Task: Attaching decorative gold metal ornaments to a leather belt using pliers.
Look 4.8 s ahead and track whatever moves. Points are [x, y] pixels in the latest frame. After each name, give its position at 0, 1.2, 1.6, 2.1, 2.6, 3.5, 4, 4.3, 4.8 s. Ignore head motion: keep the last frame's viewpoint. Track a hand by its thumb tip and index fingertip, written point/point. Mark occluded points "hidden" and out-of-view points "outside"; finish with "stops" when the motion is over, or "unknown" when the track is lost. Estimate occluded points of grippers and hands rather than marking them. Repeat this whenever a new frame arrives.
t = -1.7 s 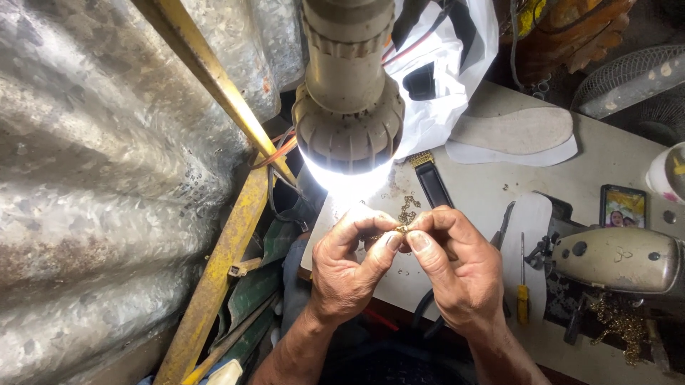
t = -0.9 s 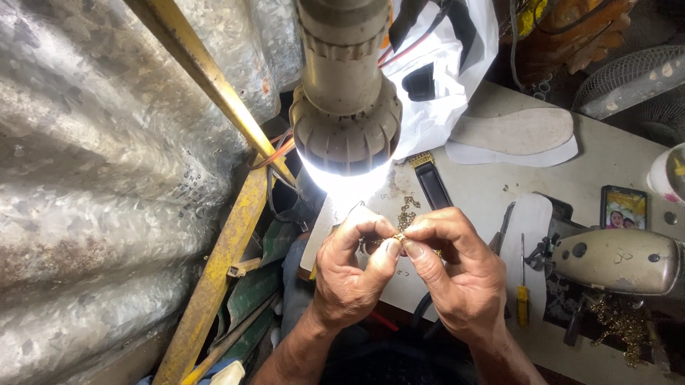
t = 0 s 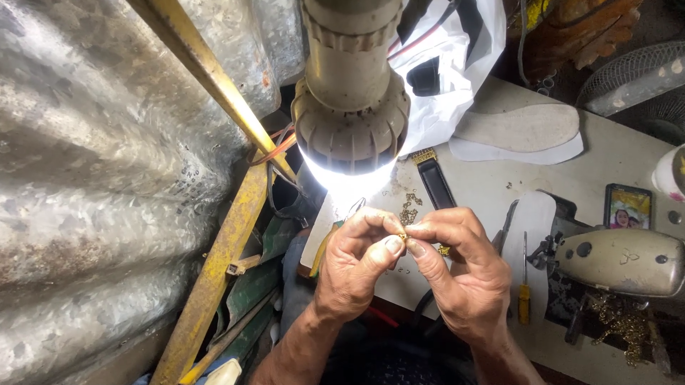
green and yellow pliers: [334, 230] [334, 230] [334, 230] [334, 230] [348, 233] [362, 272] [359, 272] [358, 277] [351, 273]
left hand: [398, 242]/[399, 237] [400, 239]/[402, 233] [405, 240]/[405, 235] [383, 235]/[383, 223] [358, 251]/[334, 224] [364, 284]/[360, 277] [361, 280]/[353, 277] [369, 290]/[353, 288] [363, 284]/[349, 291]
right hand: [410, 247]/[411, 234] [418, 239]/[418, 230] [422, 241]/[423, 231] [441, 232]/[440, 227] [432, 234]/[432, 227] [419, 245]/[419, 236] [415, 247]/[414, 240] [413, 252]/[409, 239] [495, 309]/[503, 291]

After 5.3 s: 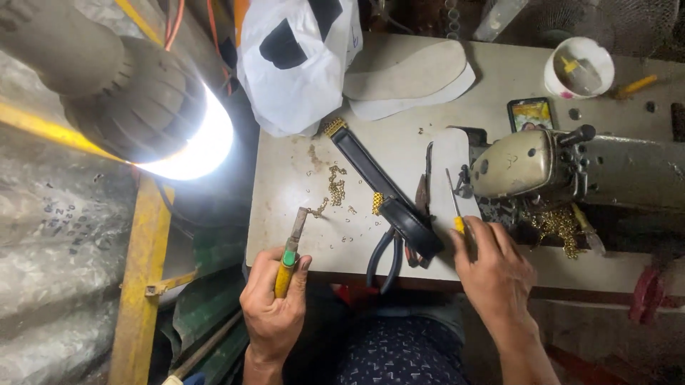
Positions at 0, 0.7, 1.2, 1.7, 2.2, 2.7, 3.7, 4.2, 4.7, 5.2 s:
short gold chain piece: [319, 210] [309, 205] [293, 210] [294, 211] [312, 217] [313, 221] [312, 215] [292, 221] [301, 218] [309, 219]
green and yellow pliers: [290, 255] [283, 254] [263, 261] [266, 261] [286, 267] [288, 269] [289, 264] [270, 259] [277, 257] [289, 259]
yellow-handled screwdriver: [458, 218] [427, 293] [338, 265] [334, 269] [329, 275] [326, 266] [329, 258] [346, 234] [459, 205] [473, 224]
left hand: [309, 262]/[301, 275] [303, 259]/[293, 269] [284, 267]/[271, 276] [287, 266]/[274, 272] [302, 276]/[292, 280] [304, 275]/[301, 276] [296, 280]/[298, 279] [286, 260]/[287, 266] [293, 260]/[291, 276] [308, 266]/[309, 284]
right hand: [453, 234]/[468, 221] [439, 305]/[426, 274] [356, 276]/[341, 241] [350, 279]/[333, 247] [333, 273]/[319, 272] [329, 280]/[315, 270] [330, 269]/[319, 268] [339, 240]/[337, 216] [474, 227]/[464, 202] [466, 225]/[476, 214]

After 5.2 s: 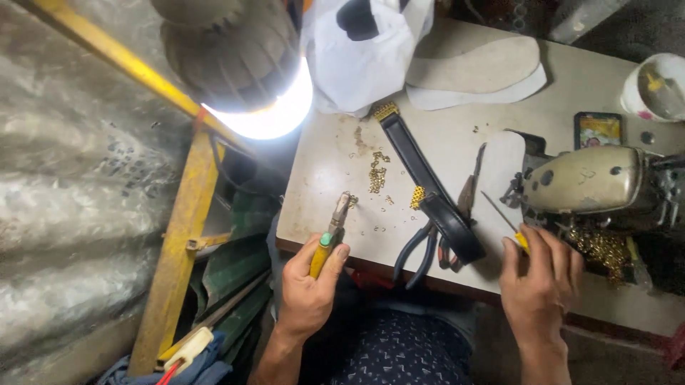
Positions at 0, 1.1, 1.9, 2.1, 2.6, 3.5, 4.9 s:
short gold chain piece: [352, 201] [373, 221] [361, 207] [358, 211] stops
green and yellow pliers: [327, 237] [329, 254] [327, 240] [326, 237] [312, 235] [338, 232] [338, 234]
black leather belt with gold ends: [427, 182] [427, 182] [427, 182] [427, 182] [427, 182] [415, 186] [414, 207]
left hand: [344, 249]/[341, 267] [342, 262]/[333, 278] [334, 250]/[322, 254] [328, 248]/[317, 260] [322, 248]/[313, 252] [350, 244]/[367, 255] [360, 257]/[350, 250]
right hand: [511, 236]/[524, 226] [377, 217]/[372, 215] [359, 209]/[360, 204] [359, 211]/[360, 210] [376, 213]/[383, 191] [424, 247]/[413, 215] [402, 280]/[386, 267]

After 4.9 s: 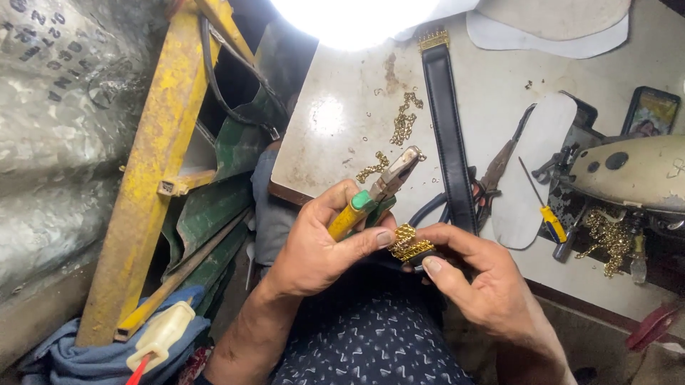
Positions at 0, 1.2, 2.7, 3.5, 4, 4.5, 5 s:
green and yellow pliers: [366, 200] [358, 189] [341, 229] [344, 234] [338, 237] [342, 244] [331, 246]
black leather belt with gold ends: [456, 176] [453, 170] [466, 158] [468, 160] [469, 161] [465, 159] [452, 163]
left hand: [392, 234]/[379, 222] [384, 219]/[370, 215] [364, 240]/[326, 250] [364, 238]/[330, 249] [364, 253]/[332, 257] [364, 258]/[332, 257] [350, 261]/[311, 262]
right hand: [429, 261]/[408, 241] [415, 238]/[406, 233] [413, 212]/[396, 197] [417, 218]/[400, 200] [419, 222]/[398, 212] [421, 224]/[405, 214] [409, 229]/[397, 225]

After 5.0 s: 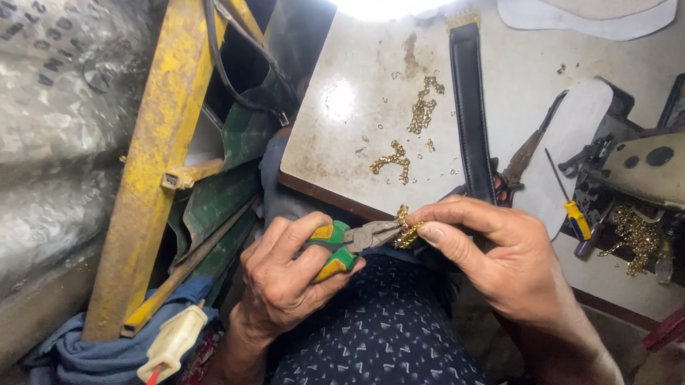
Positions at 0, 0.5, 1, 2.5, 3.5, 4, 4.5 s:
green and yellow pliers: [340, 245] [339, 245] [343, 250] [372, 263] [369, 236] [352, 243] [376, 255]
black leather belt with gold ends: [476, 160] [471, 156] [472, 154] [512, 161] [508, 194] [507, 199] [515, 198]
red and black long-nose pliers: [511, 176] [511, 176] [511, 176] [511, 176] [511, 176] [538, 183] [536, 169]
left hand: [361, 262]/[319, 261] [349, 261]/[305, 263] [360, 276]/[322, 271] [389, 290]/[357, 280] [385, 250]/[382, 247] [371, 259]/[373, 258] [393, 275]/[390, 274]
right hand: [425, 230]/[412, 224] [416, 226]/[406, 224] [424, 232]/[408, 228] [455, 255]/[450, 237] [548, 227]/[554, 220] [539, 205]/[551, 209] [438, 237]/[484, 207]

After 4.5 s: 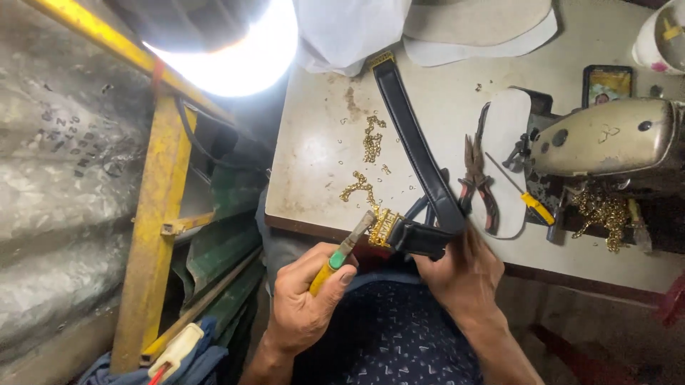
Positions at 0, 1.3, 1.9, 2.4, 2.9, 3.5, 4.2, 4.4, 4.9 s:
green and yellow pliers: [338, 258] [331, 198] [294, 210] [309, 223] [314, 222] [320, 223] [325, 230] stops
black leather belt with gold ends: [436, 189] [424, 152] [374, 130] [382, 139] [384, 138] [389, 144] [394, 149] stops
dark blue-handled cutting pliers: [429, 205] [551, 218] [438, 164] [436, 170] [435, 169] [446, 179] [448, 193] [446, 196] [446, 203]
left hand: [350, 270]/[356, 273] [349, 215]/[367, 204] [312, 226]/[299, 236] [332, 238]/[304, 254] [336, 237]/[310, 246] [343, 240]/[317, 250] [337, 237]/[314, 244] [319, 236]/[304, 250] [317, 236]/[293, 254]
right hand: [414, 244]/[445, 209] [570, 247]/[511, 221] [447, 193]/[466, 173] [457, 188]/[479, 183] [452, 182]/[475, 177] [502, 178]/[497, 188] [441, 214]/[524, 217] [438, 217]/[527, 222] [446, 217]/[527, 219]

